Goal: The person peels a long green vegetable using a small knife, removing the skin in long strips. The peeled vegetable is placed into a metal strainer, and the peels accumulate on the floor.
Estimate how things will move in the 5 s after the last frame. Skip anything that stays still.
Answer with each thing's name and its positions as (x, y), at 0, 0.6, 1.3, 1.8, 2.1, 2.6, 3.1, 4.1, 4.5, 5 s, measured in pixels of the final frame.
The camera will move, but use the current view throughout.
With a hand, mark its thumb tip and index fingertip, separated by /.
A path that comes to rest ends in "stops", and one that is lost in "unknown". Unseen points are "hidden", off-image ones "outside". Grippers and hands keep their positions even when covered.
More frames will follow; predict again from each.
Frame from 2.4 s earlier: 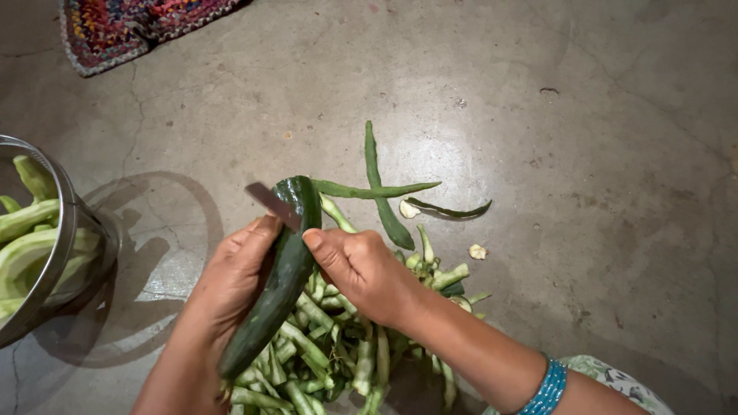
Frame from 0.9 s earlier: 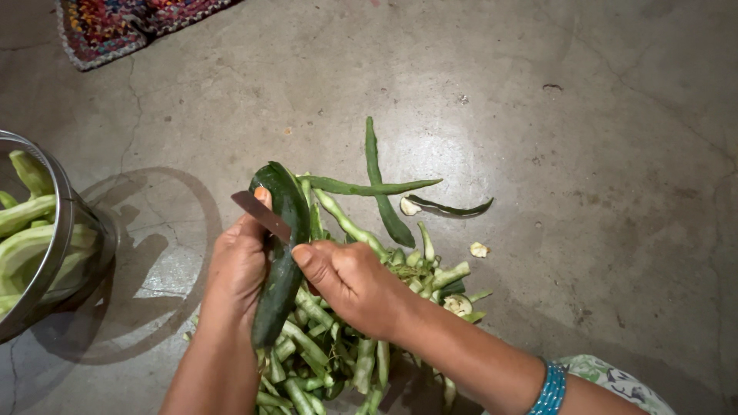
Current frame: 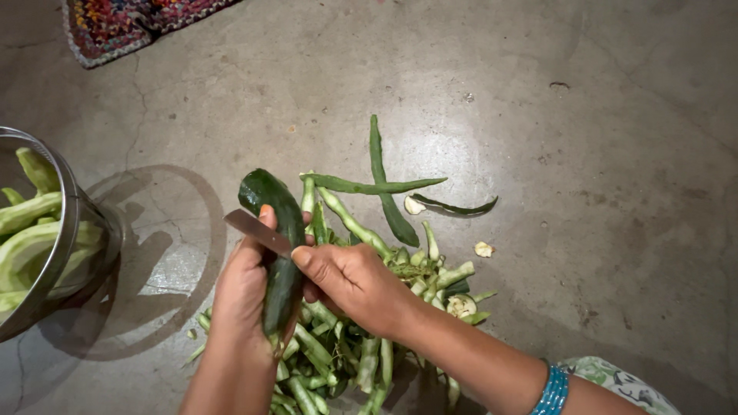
long green gourd: (284, 254) (283, 253) (275, 238) (264, 233) (259, 230) (250, 233) (251, 235) (247, 239) (247, 249) (219, 245)
small knife: (270, 240) (264, 245) (257, 250) (247, 269) (255, 269) (258, 267) (257, 267) (302, 201) (307, 199) (296, 192)
left hand: (259, 213)/(296, 223) (257, 208)/(276, 223) (247, 198)/(264, 214) (238, 201)/(255, 212) (233, 201)/(243, 212) (226, 211)/(236, 223) (226, 212)/(248, 223) (242, 224)/(247, 223) (262, 241)/(259, 239) (251, 237)/(195, 231)
right hand: (304, 255)/(315, 296) (298, 266)/(312, 300) (291, 276)/(311, 309) (284, 291)/(314, 319) (285, 287)/(328, 313) (286, 280)/(324, 296) (285, 282)/(320, 296) (307, 245)/(305, 256) (317, 246)/(314, 254) (310, 227)/(326, 271)

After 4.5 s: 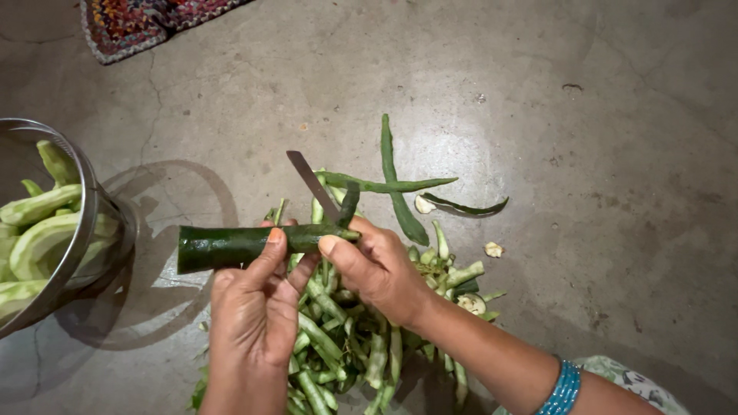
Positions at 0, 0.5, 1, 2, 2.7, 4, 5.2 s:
long green gourd: (261, 244) (234, 239) (210, 251) (253, 303) (207, 308) (176, 355) (144, 402)
small knife: (321, 196) (310, 189) (293, 164) (191, 285) (172, 287) (261, 242) (105, 271)
left hand: (275, 237)/(272, 235) (265, 233)/(210, 226) (169, 301)/(193, 235) (230, 274)/(240, 251) (168, 292)/(184, 263) (151, 335)/(175, 273) (111, 354)/(151, 318)
right hand: (331, 243)/(326, 251) (324, 223)/(338, 267) (304, 194)/(328, 231) (207, 323)/(256, 301) (180, 352)/(272, 305) (281, 257)/(313, 245) (122, 310)/(200, 297)

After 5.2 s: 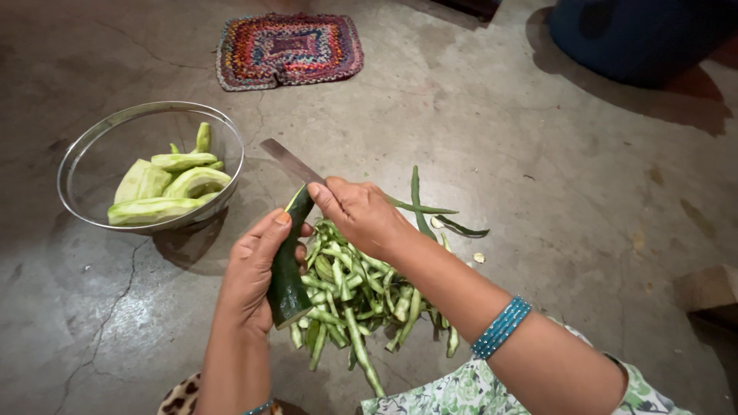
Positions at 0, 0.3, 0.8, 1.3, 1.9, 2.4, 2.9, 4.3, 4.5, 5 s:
long green gourd: (287, 259) (263, 260) (236, 274) (250, 283) (264, 292) (258, 296) (249, 285) (311, 197) (315, 178) (321, 145)
small knife: (302, 171) (245, 202) (287, 170) (297, 186) (284, 195) (293, 197) (282, 180) (326, 122) (327, 102) (332, 76)
left hand: (288, 218)/(301, 211) (257, 218)/(267, 219) (226, 245)/(242, 221) (245, 257)/(259, 229) (264, 262)/(273, 237) (252, 257)/(271, 233) (243, 242)/(264, 217) (306, 157)/(319, 155) (312, 137)/(325, 141) (319, 108)/(329, 104)
right hand: (315, 189)/(333, 205) (267, 221)/(282, 237) (297, 191)/(303, 203) (293, 200)/(308, 215) (289, 214)/(294, 228) (296, 220)/(298, 235) (292, 201)/(289, 219) (334, 136)/(350, 159) (339, 111)/(354, 141) (342, 82)/(355, 112)

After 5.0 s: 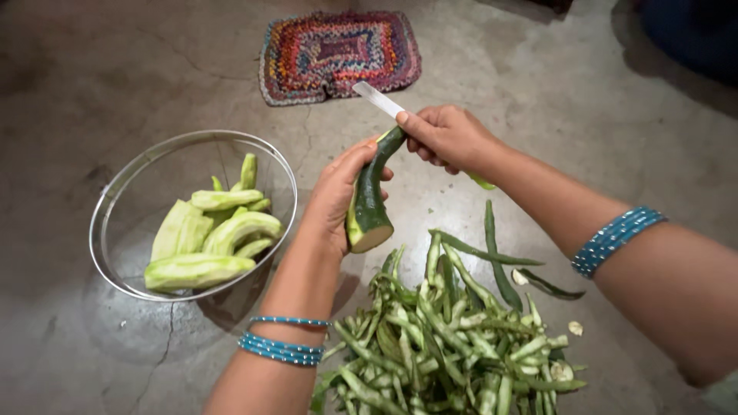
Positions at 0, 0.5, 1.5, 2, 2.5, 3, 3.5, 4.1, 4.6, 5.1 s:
long green gourd: (369, 191) (382, 164) (369, 238) (368, 274) (375, 280) (364, 274) (361, 275) (370, 276) (373, 277) (376, 281)
small knife: (387, 106) (403, 83) (380, 151) (379, 189) (388, 200) (375, 215) (397, 188) (397, 180) (399, 185) (393, 193)
left hand: (369, 148)/(382, 139) (384, 120)/(397, 116) (357, 196)/(374, 179) (359, 231)/(377, 209) (369, 236)/(384, 217) (358, 243)/(369, 226) (356, 236)/(374, 216) (364, 237)/(384, 217) (369, 234)/(384, 213) (371, 234)/(387, 213)
right hand: (400, 114)/(413, 149) (414, 93)/(421, 129) (395, 164)/(407, 196) (394, 205)/(404, 230) (404, 215)/(413, 245) (399, 225)/(403, 264) (413, 210)/(417, 237) (414, 206)/(419, 228) (410, 212)/(419, 233) (405, 219)/(419, 239)

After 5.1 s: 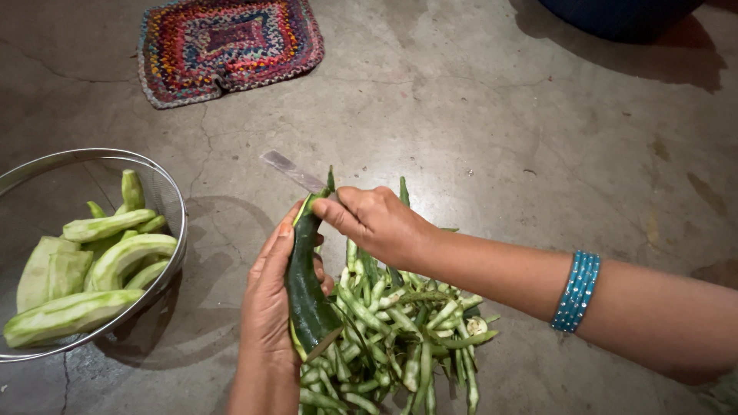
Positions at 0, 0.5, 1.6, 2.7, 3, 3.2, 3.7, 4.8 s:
long green gourd: (302, 277) (306, 274) (311, 268) (297, 261) (299, 262) stops
small knife: (304, 180) (301, 188) (297, 193) (293, 187) (291, 195) (289, 199) (291, 210) (286, 239)
left hand: (286, 229)/(303, 203) (288, 225)/(304, 206) (292, 220)/(309, 208) (279, 230)/(302, 229) stops
right hand: (320, 206)/(342, 224) (317, 217)/(341, 237) (318, 214)/(345, 238) (314, 214)/(323, 221) (314, 218)/(339, 239) (315, 221)/(339, 244) (313, 229)/(335, 250) (312, 260)/(353, 277)

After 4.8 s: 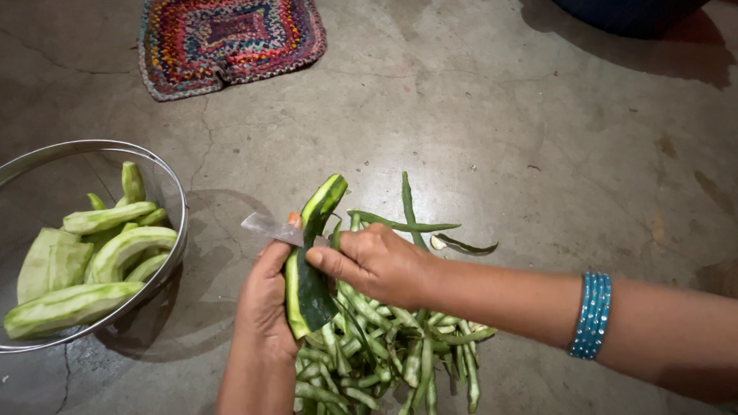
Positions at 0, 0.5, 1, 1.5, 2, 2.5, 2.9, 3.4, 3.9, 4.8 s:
small knife: (287, 234) (296, 229) (292, 213) (289, 227) (286, 235) (282, 250) (283, 259) (285, 277) (284, 269) (297, 301)
left hand: (287, 220)/(304, 228) (275, 229)/(302, 225) (279, 224)/(297, 224) (283, 229)/(303, 229) (283, 222)/(305, 226) (287, 224)/(308, 223) (291, 228)/(306, 227) (293, 231)/(305, 228) (296, 229)/(311, 226) (300, 231)/(311, 229)
right hand: (314, 256)/(355, 273) (324, 234)/(358, 275) (315, 232)/(330, 256) (310, 250)/(323, 274) (314, 259)/(338, 284) (317, 265)/(337, 294) (318, 271)/(346, 304) (321, 286)/(353, 310) (319, 284)/(344, 305) (324, 318)/(371, 317)

